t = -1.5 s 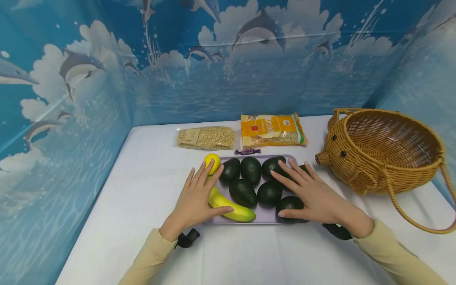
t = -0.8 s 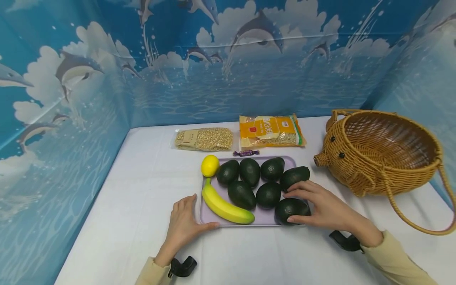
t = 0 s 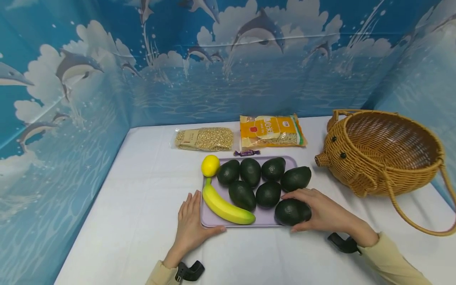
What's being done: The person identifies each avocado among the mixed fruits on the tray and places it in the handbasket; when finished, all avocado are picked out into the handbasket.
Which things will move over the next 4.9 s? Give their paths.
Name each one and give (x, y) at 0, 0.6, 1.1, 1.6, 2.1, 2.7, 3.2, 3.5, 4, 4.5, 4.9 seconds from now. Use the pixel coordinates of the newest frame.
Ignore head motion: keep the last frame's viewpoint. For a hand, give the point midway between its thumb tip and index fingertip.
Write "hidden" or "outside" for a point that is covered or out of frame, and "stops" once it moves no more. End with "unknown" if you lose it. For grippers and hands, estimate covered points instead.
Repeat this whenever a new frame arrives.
dark green avocado: (292, 212) (291, 211) (291, 211) (294, 206) (306, 191) (344, 161) (385, 133) (399, 128) (396, 131) (386, 140) hidden
right hand: (294, 215) (293, 214) (293, 213) (294, 207) (307, 191) (350, 161) (393, 128) (407, 123) (405, 124) (401, 129) (388, 135)

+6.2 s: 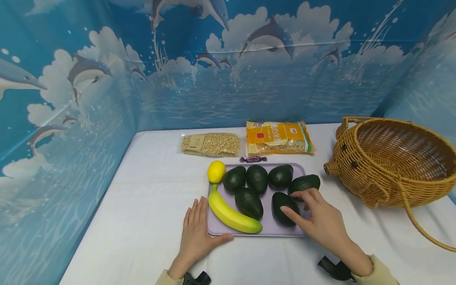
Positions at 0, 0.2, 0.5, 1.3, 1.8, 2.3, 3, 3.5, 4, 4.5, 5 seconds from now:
dark green avocado: (285, 209) (286, 209) (285, 209) (285, 208) (285, 209) (286, 209) (291, 198) (306, 187) (338, 168) (380, 153) (408, 146)
right hand: (295, 204) (292, 206) (291, 206) (289, 207) (289, 207) (290, 206) (296, 197) (313, 188) (344, 171) (387, 155) (414, 143)

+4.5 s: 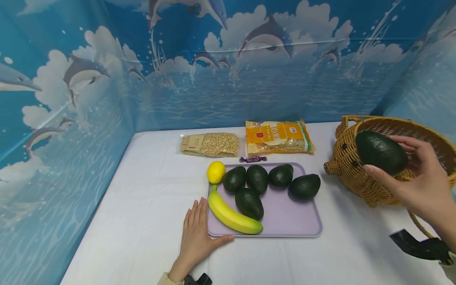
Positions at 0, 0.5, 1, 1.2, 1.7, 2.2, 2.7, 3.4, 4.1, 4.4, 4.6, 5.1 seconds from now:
dark green avocado: (381, 152) (410, 145) (422, 139) (424, 138) (419, 141) (415, 141) (394, 169) stops
right hand: (387, 154) (415, 142) (429, 138) (431, 135) (424, 132) (421, 133) (424, 128) (368, 151) (312, 176) (307, 180) (305, 183) (303, 190)

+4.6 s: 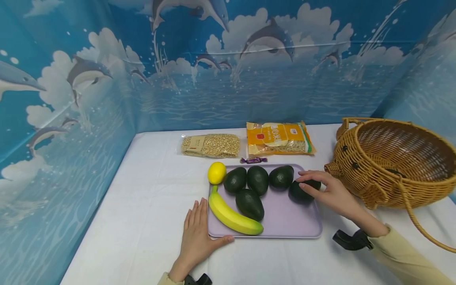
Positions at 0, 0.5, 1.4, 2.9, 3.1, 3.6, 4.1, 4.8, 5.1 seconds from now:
dark green avocado: (304, 191) (305, 194) (308, 199) (307, 193) (309, 190) (321, 180) (345, 166) (391, 150) (408, 149)
right hand: (306, 184) (304, 191) (308, 197) (306, 189) (308, 187) (322, 178) (348, 163) (397, 142) (417, 142)

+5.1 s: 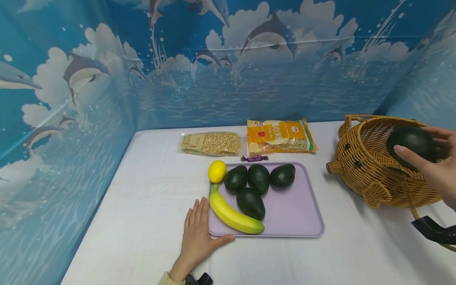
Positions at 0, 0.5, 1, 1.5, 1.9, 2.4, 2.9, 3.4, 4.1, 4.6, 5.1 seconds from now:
dark green avocado: (412, 147) (414, 150) (417, 152) (418, 152) (412, 161) hidden hidden hidden hidden hidden hidden
dark green avocado: (282, 176) (282, 176) (282, 176) (282, 176) (282, 176) (282, 176) (282, 176) (282, 176) (285, 177) (286, 182) (290, 189)
right hand: (421, 140) (423, 141) (424, 140) (428, 140) (428, 144) (412, 150) (339, 173) (299, 177) (287, 178) (288, 181) (291, 189)

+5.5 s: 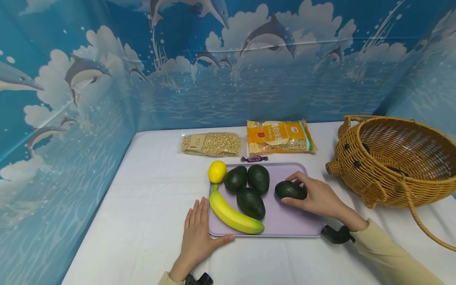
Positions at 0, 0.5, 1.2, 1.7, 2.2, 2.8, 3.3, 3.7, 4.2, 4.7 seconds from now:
dark green avocado: (291, 192) (294, 184) (310, 171) (332, 161) (359, 153) (395, 147) (409, 146) (413, 149) (416, 155) (415, 156)
right hand: (293, 192) (296, 183) (312, 169) (335, 160) (365, 150) (402, 141) (419, 143) (423, 144) (425, 146) (425, 150)

